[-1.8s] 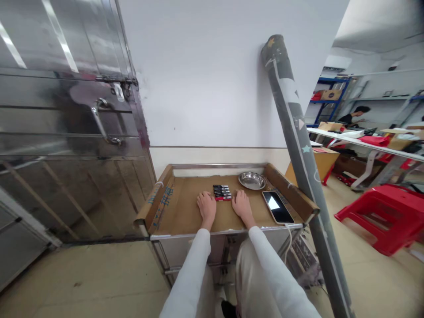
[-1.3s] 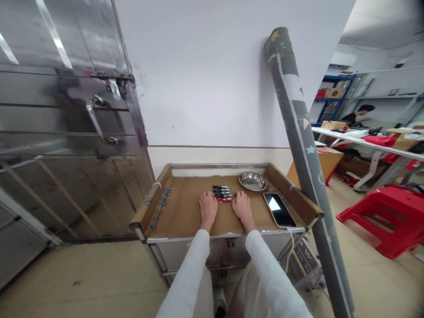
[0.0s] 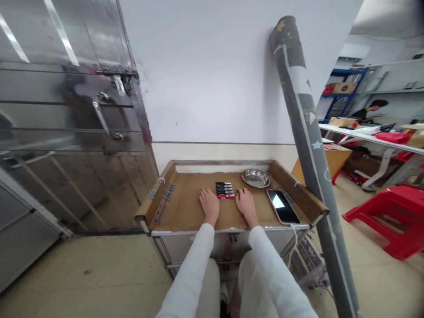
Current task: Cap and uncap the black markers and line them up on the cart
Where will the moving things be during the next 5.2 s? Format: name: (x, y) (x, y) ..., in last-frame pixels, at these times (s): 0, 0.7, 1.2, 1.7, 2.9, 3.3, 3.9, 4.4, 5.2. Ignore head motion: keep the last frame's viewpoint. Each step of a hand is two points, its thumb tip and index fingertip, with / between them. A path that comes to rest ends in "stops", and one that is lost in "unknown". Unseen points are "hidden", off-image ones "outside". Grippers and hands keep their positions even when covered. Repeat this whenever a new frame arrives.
left hand: (210, 194)/(210, 190) (221, 199)/(224, 197) (223, 199)/(225, 199) (225, 197)/(226, 198) (226, 194)/(228, 195) (226, 193)/(227, 194) (227, 196)/(229, 195) stops
right hand: (239, 195)/(238, 191) (241, 196)/(238, 191) (235, 196)/(234, 196) (234, 195)/(234, 197) (233, 194)/(232, 195) (234, 195)/(231, 195) (231, 196)/(228, 196) (235, 193)/(233, 193) (240, 192)/(238, 194)

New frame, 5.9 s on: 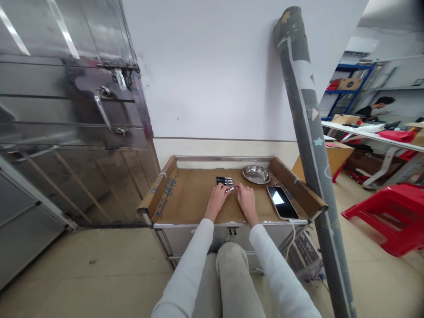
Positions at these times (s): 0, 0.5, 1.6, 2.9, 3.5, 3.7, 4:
red marker: (229, 190) (228, 188) (205, 185) stops
left hand: (229, 192)/(230, 190) (228, 190)/(228, 188) (212, 188)/(213, 185) (222, 190)/(223, 190) (224, 190)/(227, 187) (225, 192)/(229, 186) (227, 193)/(226, 192)
right hand: (239, 188)/(237, 190) (232, 193)/(227, 183) (233, 192)/(231, 191) (231, 190)/(230, 190) (230, 191)/(228, 191) (232, 190)/(229, 189) (235, 188)/(233, 187)

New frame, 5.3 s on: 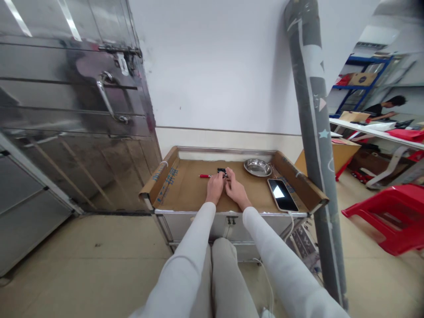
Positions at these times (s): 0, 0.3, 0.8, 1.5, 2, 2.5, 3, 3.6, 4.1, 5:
black marker: (224, 178) (203, 179) stops
left hand: (224, 178)/(223, 176) (213, 177)/(214, 176) (213, 178)/(214, 177) (220, 180)/(222, 177) (221, 179)/(221, 178) (220, 178)/(221, 179) (223, 179)/(225, 180) (224, 179)/(226, 179) stops
right hand: (228, 183)/(227, 171) (231, 183)/(230, 174) (231, 183)/(229, 176) (229, 182)/(227, 181) (229, 182)/(228, 181) (230, 182)/(229, 182) (231, 181)/(229, 182) (234, 180)/(231, 180) (233, 180)/(229, 180) (230, 181)/(226, 180)

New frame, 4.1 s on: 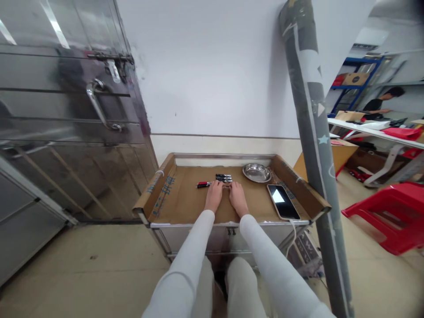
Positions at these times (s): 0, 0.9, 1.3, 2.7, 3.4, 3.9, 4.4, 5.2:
black marker: (226, 183) (226, 183) (227, 183) (225, 184) (204, 189) (201, 189) (201, 187) (202, 186)
left hand: (223, 187)/(224, 187) (223, 187)/(227, 186) (224, 189)/(227, 182) (222, 187)/(226, 184) (206, 191)/(207, 188) (208, 190)/(209, 186) (209, 189)/(210, 184) (219, 181)/(221, 179)

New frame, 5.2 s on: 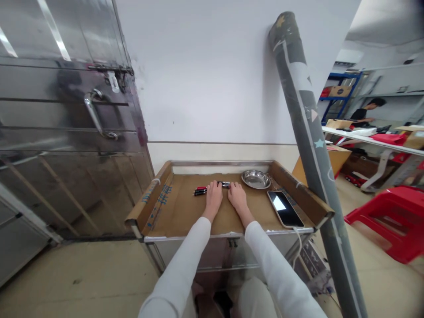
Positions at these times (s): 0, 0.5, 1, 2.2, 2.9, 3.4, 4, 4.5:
left hand: (219, 189)/(221, 187) (220, 189)/(220, 188) (224, 191)/(225, 191) (229, 195)/(231, 189) (221, 196)/(226, 192) (223, 197)/(228, 194) (223, 195)/(225, 192) (224, 194)/(227, 190)

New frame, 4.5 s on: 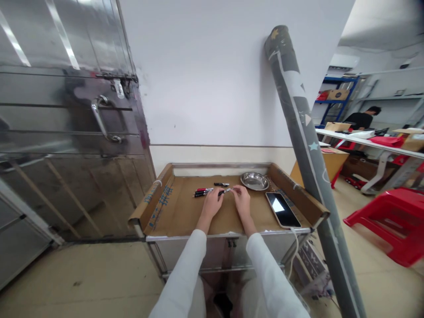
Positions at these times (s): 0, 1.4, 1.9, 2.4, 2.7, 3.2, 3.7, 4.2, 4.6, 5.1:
black marker: (225, 191) (224, 190) (221, 190) (201, 195) (201, 196) (200, 197) stops
left hand: (222, 195)/(225, 191) (221, 194)/(224, 191) (220, 192)/(222, 188) (205, 198)/(206, 196) (205, 197)/(205, 195) (205, 197)/(205, 195) (212, 200)/(214, 198) (215, 199)/(218, 200) stops
right hand: (234, 189)/(233, 188) (233, 190)/(230, 187) (227, 199)/(226, 181) (227, 198)/(228, 182) (229, 198)/(222, 189) (229, 196)/(225, 191) (227, 194)/(225, 185) (230, 195)/(228, 193) (227, 199)/(226, 198) (227, 199)/(225, 198)

